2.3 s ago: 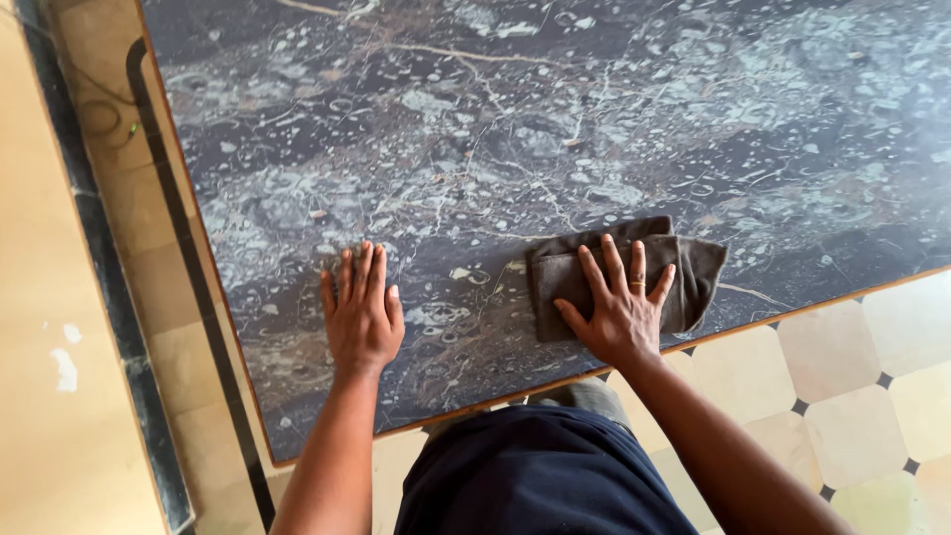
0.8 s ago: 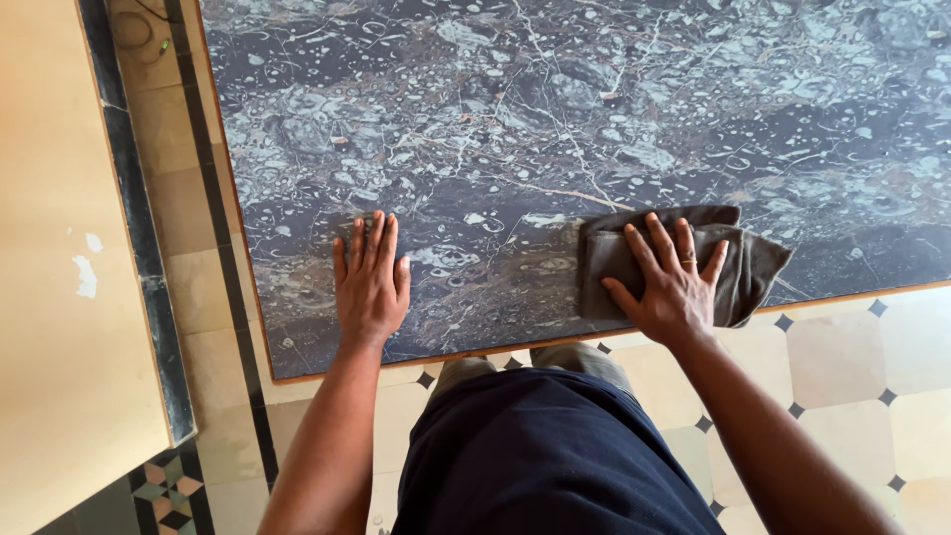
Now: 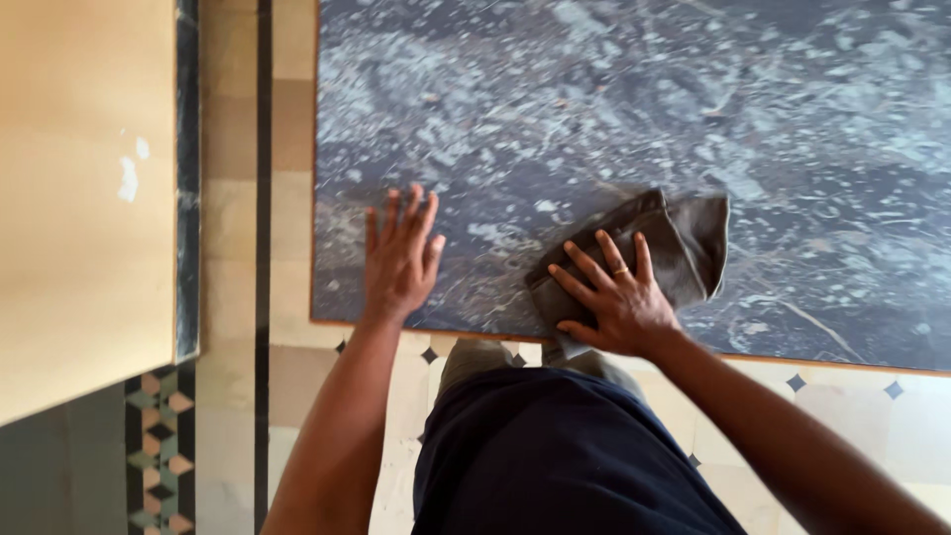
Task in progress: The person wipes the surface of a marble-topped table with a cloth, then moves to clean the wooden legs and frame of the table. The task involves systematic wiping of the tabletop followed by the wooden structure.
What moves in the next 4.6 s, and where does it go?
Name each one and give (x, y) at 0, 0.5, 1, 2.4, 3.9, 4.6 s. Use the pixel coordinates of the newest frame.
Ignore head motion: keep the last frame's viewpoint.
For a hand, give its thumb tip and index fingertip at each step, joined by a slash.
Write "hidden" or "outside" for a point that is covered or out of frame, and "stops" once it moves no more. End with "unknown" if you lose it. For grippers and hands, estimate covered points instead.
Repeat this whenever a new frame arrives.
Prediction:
dark gray-brown cloth: (636, 267) (529, 227) (430, 222) (431, 220) (365, 176) (496, 200)
left hand: (441, 234)/(429, 191) (353, 244)/(328, 203) (345, 241)/(308, 201) (330, 234)/(297, 198) (323, 234)/(304, 199) (317, 235)/(296, 200)
right hand: (560, 327)/(553, 267) (498, 323)/(459, 281) (420, 327)/(378, 297) (423, 285)/(387, 260) (329, 240)/(329, 162) (461, 255)/(466, 189)

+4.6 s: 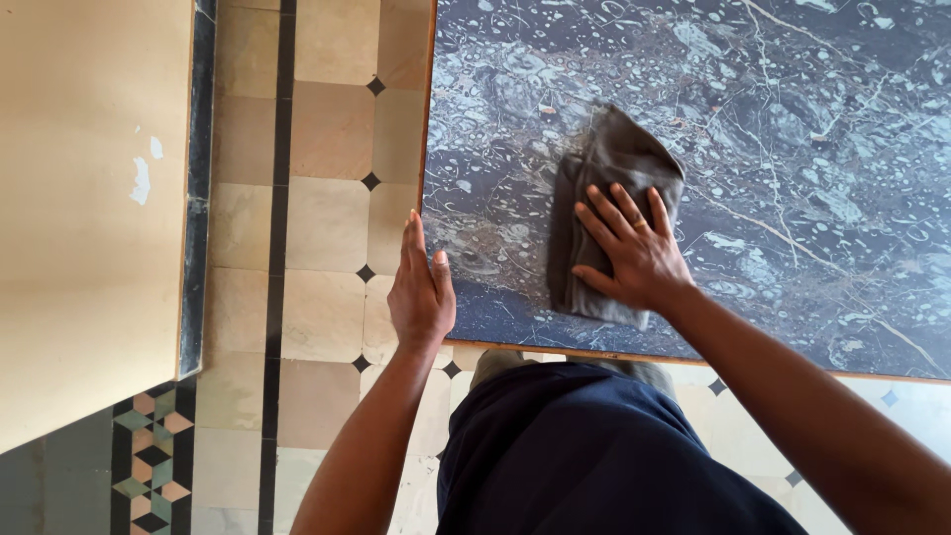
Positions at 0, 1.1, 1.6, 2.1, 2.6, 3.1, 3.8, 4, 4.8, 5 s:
dark gray-brown cloth: (615, 217) (583, 239) (716, 251) (648, 251) (728, 254) (708, 249) (750, 255) (808, 263) (726, 259) (787, 268)
left hand: (440, 250)/(411, 213) (457, 253)/(429, 215) (488, 261)/(466, 218) (526, 264)/(503, 221) stops
right hand: (574, 272)/(580, 206) (545, 295)/(537, 243) (674, 306)/(666, 254) (604, 315)/(595, 262) (690, 311)/(677, 262) (658, 309)/(649, 254) (710, 315)/(696, 266) (767, 325)/(754, 275) (681, 317)/(674, 267) (754, 328)/(740, 280)

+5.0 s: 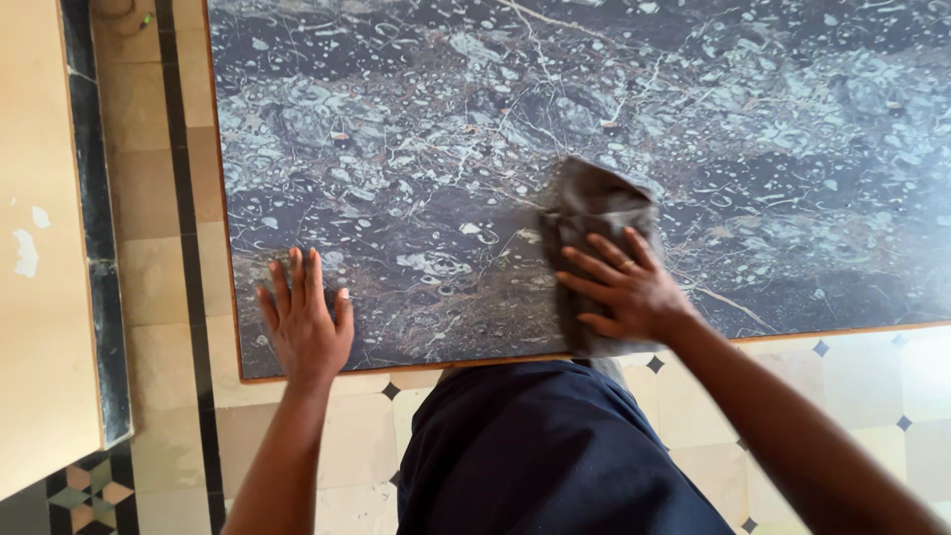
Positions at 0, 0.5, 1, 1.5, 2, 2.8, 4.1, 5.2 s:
dark gray-brown cloth: (599, 256) (641, 258) (610, 256) (623, 252) (687, 245) (789, 236) (720, 234) (812, 224)
left hand: (340, 291)/(308, 253) (475, 243)/(462, 200) (532, 233)/(521, 189) (530, 233)/(518, 188) (532, 232)/(519, 187) (591, 228)/(570, 185) stops
right hand: (581, 318)/(560, 274) (593, 283)/(634, 226) (567, 279)/(585, 221) (591, 276)/(601, 220) (652, 268)/(664, 213) (750, 257)/(770, 203) (687, 263)/(692, 208) (761, 246)/(789, 196)

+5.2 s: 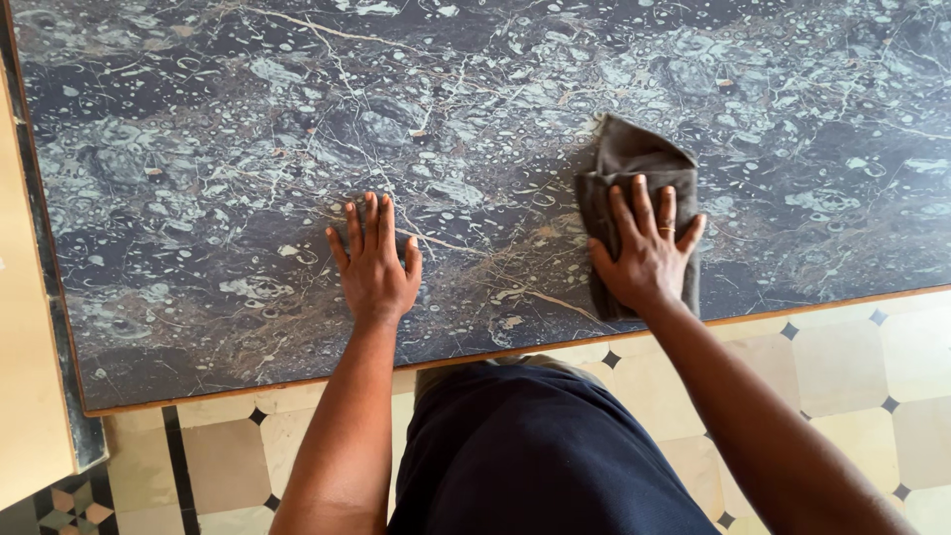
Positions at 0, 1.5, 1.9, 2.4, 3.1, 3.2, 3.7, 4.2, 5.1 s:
dark gray-brown cloth: (639, 215) (644, 203) (549, 193) (563, 261) (584, 251) (583, 264) (632, 246) (625, 241) (934, 355)
left hand: (410, 240)/(383, 198) (410, 238)/(383, 198) (411, 237)/(382, 197) (389, 245)/(406, 245) (421, 224)/(437, 234) (432, 222)/(446, 230) (484, 210)/(490, 208) (553, 219)/(545, 203) (470, 238)/(449, 198)
right hand: (593, 242)/(615, 187) (597, 219)/(629, 170) (508, 216)/(525, 164) (552, 303)/(537, 249) (550, 275)/(562, 225) (552, 293)/(560, 243) (584, 277)/(608, 221) (592, 275)/(597, 222) outside

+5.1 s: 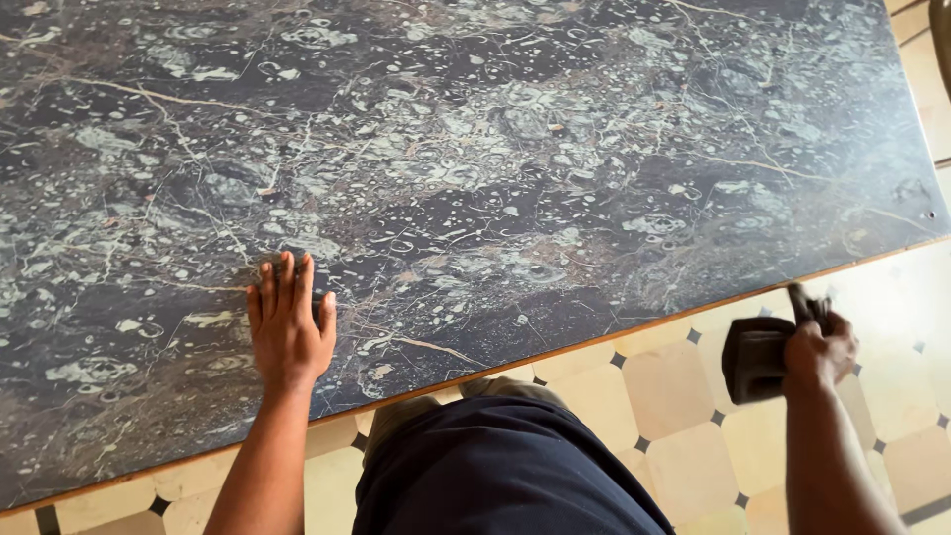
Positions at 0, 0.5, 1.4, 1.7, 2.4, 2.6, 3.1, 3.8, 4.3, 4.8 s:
dark gray-brown cloth: (773, 351) (412, 287) (386, 274) (389, 289) (401, 283) (394, 283) (405, 276) (372, 213) (395, 266) (673, 316)
left hand: (327, 292)/(303, 254) (330, 293)/(305, 256) (309, 296)/(294, 256) (307, 299)/(294, 259) (309, 300)/(298, 258) (306, 285)/(300, 248) (284, 255)/(254, 213) (278, 251)/(244, 212) stops
right hand: (810, 320)/(824, 312) (403, 332)/(392, 278) (394, 333)/(389, 270) (452, 269)/(445, 249) (379, 334)/(375, 318) (405, 298)/(406, 269) (355, 312)/(365, 250) (325, 243)/(341, 184) (350, 298)/(361, 239) (652, 297)/(674, 276)

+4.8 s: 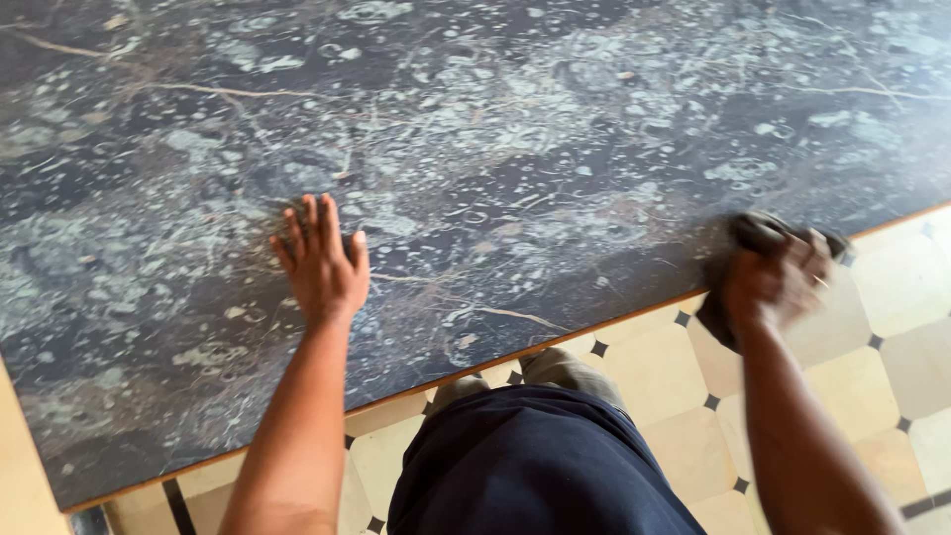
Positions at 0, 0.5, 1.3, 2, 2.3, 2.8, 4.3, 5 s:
dark gray-brown cloth: (761, 270) (734, 241) (525, 225) (513, 221) (522, 223) (518, 220) (550, 173) (662, 185)
left hand: (356, 230)/(321, 194) (373, 234)/(333, 207) (404, 251)/(370, 223) (403, 253)/(369, 223) (405, 251)/(371, 222) (405, 251)/(371, 220) (400, 242)/(372, 205) (399, 241)/(372, 204)
right hand: (736, 252)/(760, 227) (723, 238)/(735, 222) (478, 265)/(475, 204) (564, 244)/(567, 223) (573, 258)/(594, 212) (477, 234)/(477, 183) (501, 189)/(510, 127) (620, 170)/(652, 118)

